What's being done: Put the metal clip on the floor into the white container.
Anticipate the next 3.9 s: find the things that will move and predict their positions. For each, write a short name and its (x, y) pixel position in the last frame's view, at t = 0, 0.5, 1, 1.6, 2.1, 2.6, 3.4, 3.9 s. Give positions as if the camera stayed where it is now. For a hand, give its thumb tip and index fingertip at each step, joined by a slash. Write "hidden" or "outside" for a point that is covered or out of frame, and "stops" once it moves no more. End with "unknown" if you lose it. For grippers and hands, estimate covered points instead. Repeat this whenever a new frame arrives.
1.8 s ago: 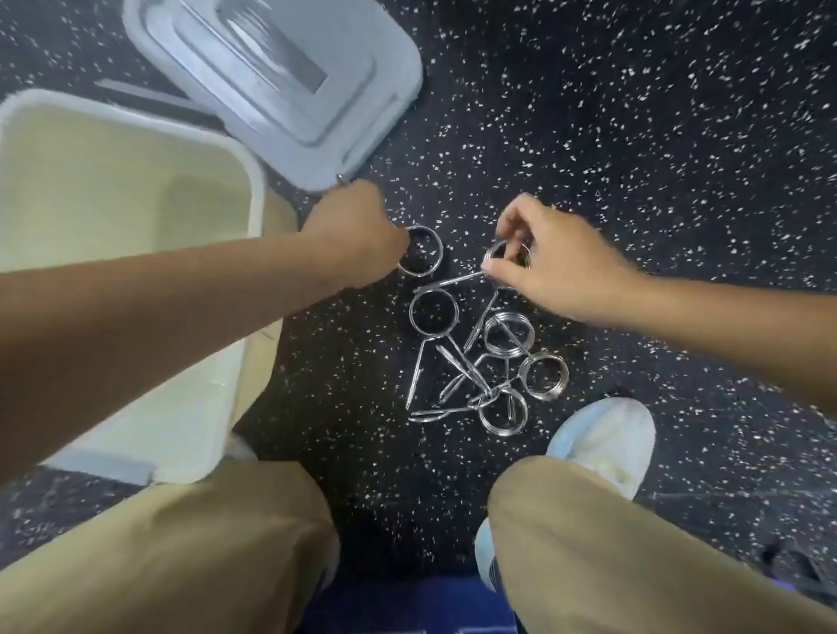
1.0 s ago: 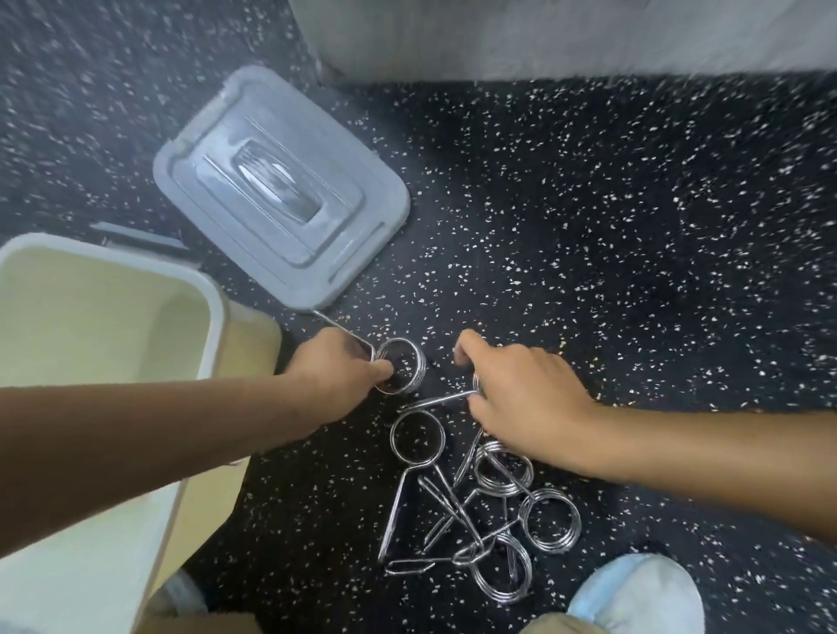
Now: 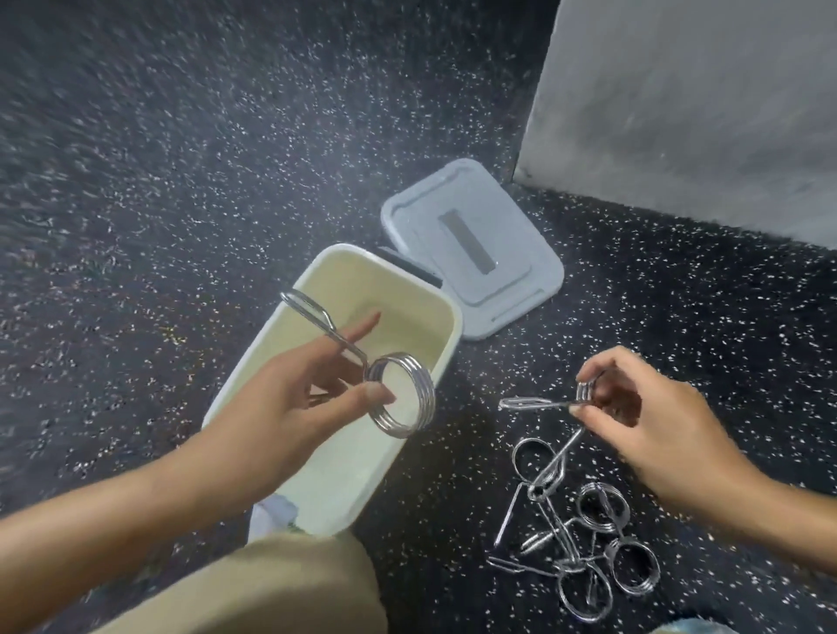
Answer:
metal spring clip: (390, 387) (307, 361) (311, 382) (353, 412) (329, 413) stops
metal spring clip: (575, 405) (444, 348) (368, 332) (338, 324) (336, 333) (340, 343) (364, 350) (364, 350)
left hand: (389, 388)/(395, 326) (297, 380)/(310, 366) (315, 379)/(291, 397) (310, 412)/(328, 411) (322, 446)/(299, 457) (315, 439)/(300, 456) (483, 423)/(461, 433) (525, 450)/(499, 445)
right hand: (571, 413)/(577, 391) (452, 355)/(448, 327) (381, 335)/(361, 308) (356, 320)/(340, 321) (378, 331)/(351, 341) (380, 341)/(362, 354) (544, 415)/(534, 404) (631, 488)/(627, 485)

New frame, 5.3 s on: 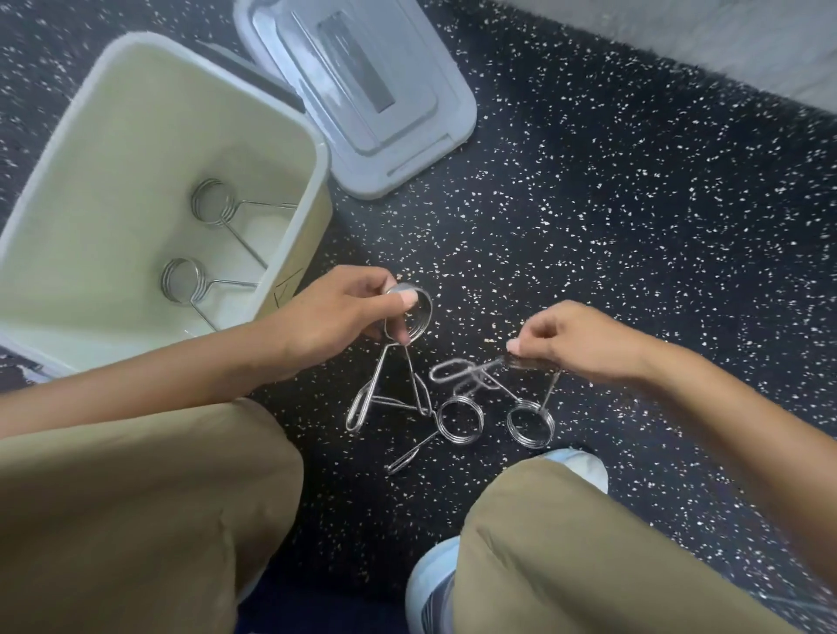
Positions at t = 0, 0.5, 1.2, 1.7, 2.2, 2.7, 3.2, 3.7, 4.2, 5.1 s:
metal spring clip: (403, 329) (364, 284) (133, 202) (162, 263) (189, 285) (197, 282) (172, 283) stops
metal spring clip: (515, 362) (497, 303) (432, 249) (386, 238) (373, 263) (324, 164) (206, 179) (231, 188) (207, 186) (242, 177)
left hand: (421, 289)/(398, 321) (370, 273)/(356, 288) (113, 194)/(150, 161) (153, 227)/(135, 250) (167, 252)/(165, 233) (183, 240)/(158, 241) (108, 249)/(85, 277) (78, 256)/(65, 292) (122, 248)/(107, 281) (440, 352)/(417, 340)
right hand: (503, 344)/(526, 366) (497, 295)/(483, 318) (413, 234)/(411, 260) (367, 249)/(361, 256) (351, 276)/(350, 281) (290, 180)/(290, 178) (178, 173)/(181, 177) (246, 181)/(235, 194) (238, 171)/(203, 183) (538, 354)/(516, 336)

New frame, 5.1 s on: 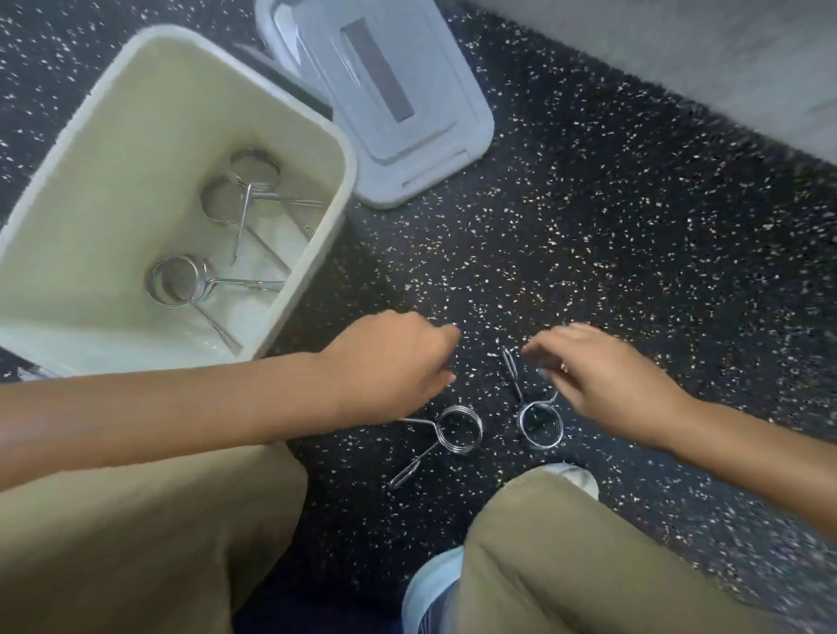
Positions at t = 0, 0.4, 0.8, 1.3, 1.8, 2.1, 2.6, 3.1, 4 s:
metal spring clip: (450, 431) (456, 432) (452, 435) (437, 375) (392, 322) (326, 276) (144, 207) (191, 276) (207, 271)
metal spring clip: (539, 417) (537, 419) (538, 412) (530, 339) (509, 298) (466, 280) (395, 246) (371, 237) (184, 160)
left hand: (452, 369)/(429, 356) (460, 418)/(456, 395) (443, 406)/(454, 396) (436, 371)/(420, 368) (403, 324)/(363, 330) (328, 273)/(297, 291) (141, 125)/(103, 194) (186, 230)/(143, 263) (139, 238)/(88, 285)
right hand: (545, 374)/(524, 355) (544, 425)/(541, 406) (552, 412)/(548, 406) (542, 334)/(540, 318) (527, 296)/(527, 287) (476, 282)/(485, 278) (409, 267)/(390, 226) (383, 259)/(371, 233) (203, 158)/(196, 152)

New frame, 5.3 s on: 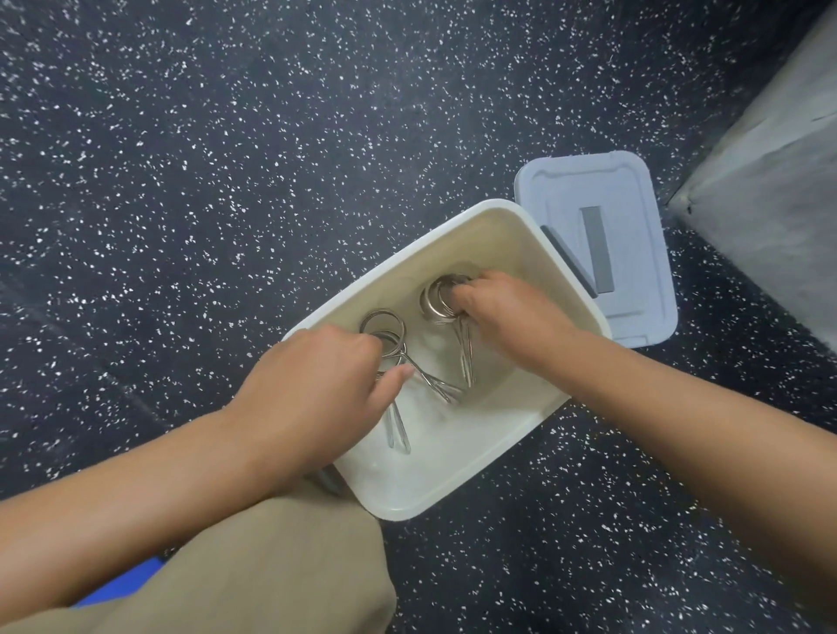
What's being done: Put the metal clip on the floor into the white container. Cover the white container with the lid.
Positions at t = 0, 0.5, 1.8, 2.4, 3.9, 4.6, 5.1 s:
metal spring clip: (450, 301) (471, 283) (471, 283) (471, 283) hidden hidden hidden
gray plastic lid with handle: (596, 250) (596, 250) (685, 314) (676, 411) (445, 347) (453, 350) (453, 352)
left hand: (417, 356)/(358, 382) (423, 349)/(360, 377) (470, 366)/(402, 387) (461, 354)/(395, 381) (325, 401)/(377, 359) (295, 388)/(385, 356) (331, 434)/(384, 359)
right hand: (486, 308)/(463, 305) (525, 275)/(502, 273) (670, 301)/(705, 317) (671, 402)/(749, 454) (547, 231)/(584, 220) (557, 255)/(572, 267) (550, 254)/(580, 263)

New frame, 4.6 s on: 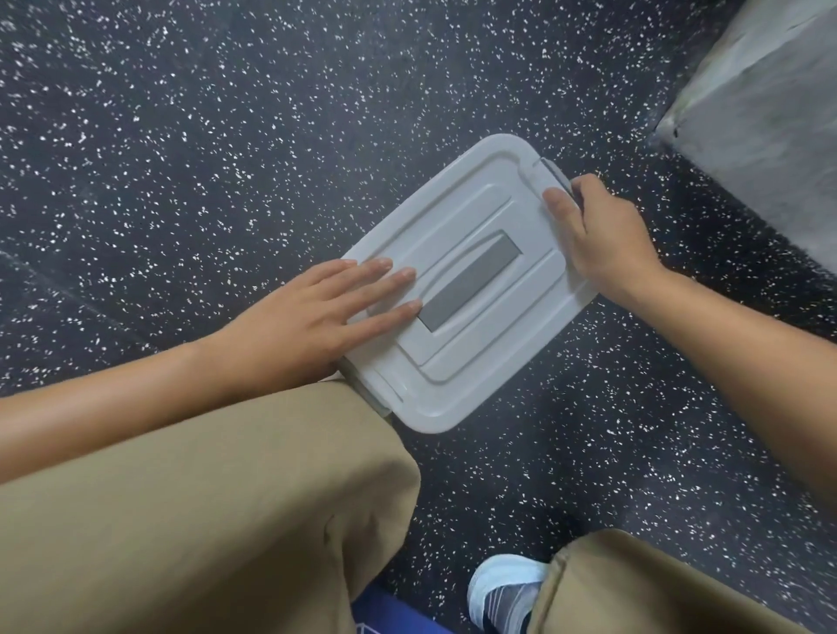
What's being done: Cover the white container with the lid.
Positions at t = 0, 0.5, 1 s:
left hand: (332, 330)/(409, 293) (371, 364)/(408, 296) (596, 313)/(558, 297)
right hand: (556, 186)/(569, 197) (549, 185)/(577, 192) (616, 162)/(564, 209)

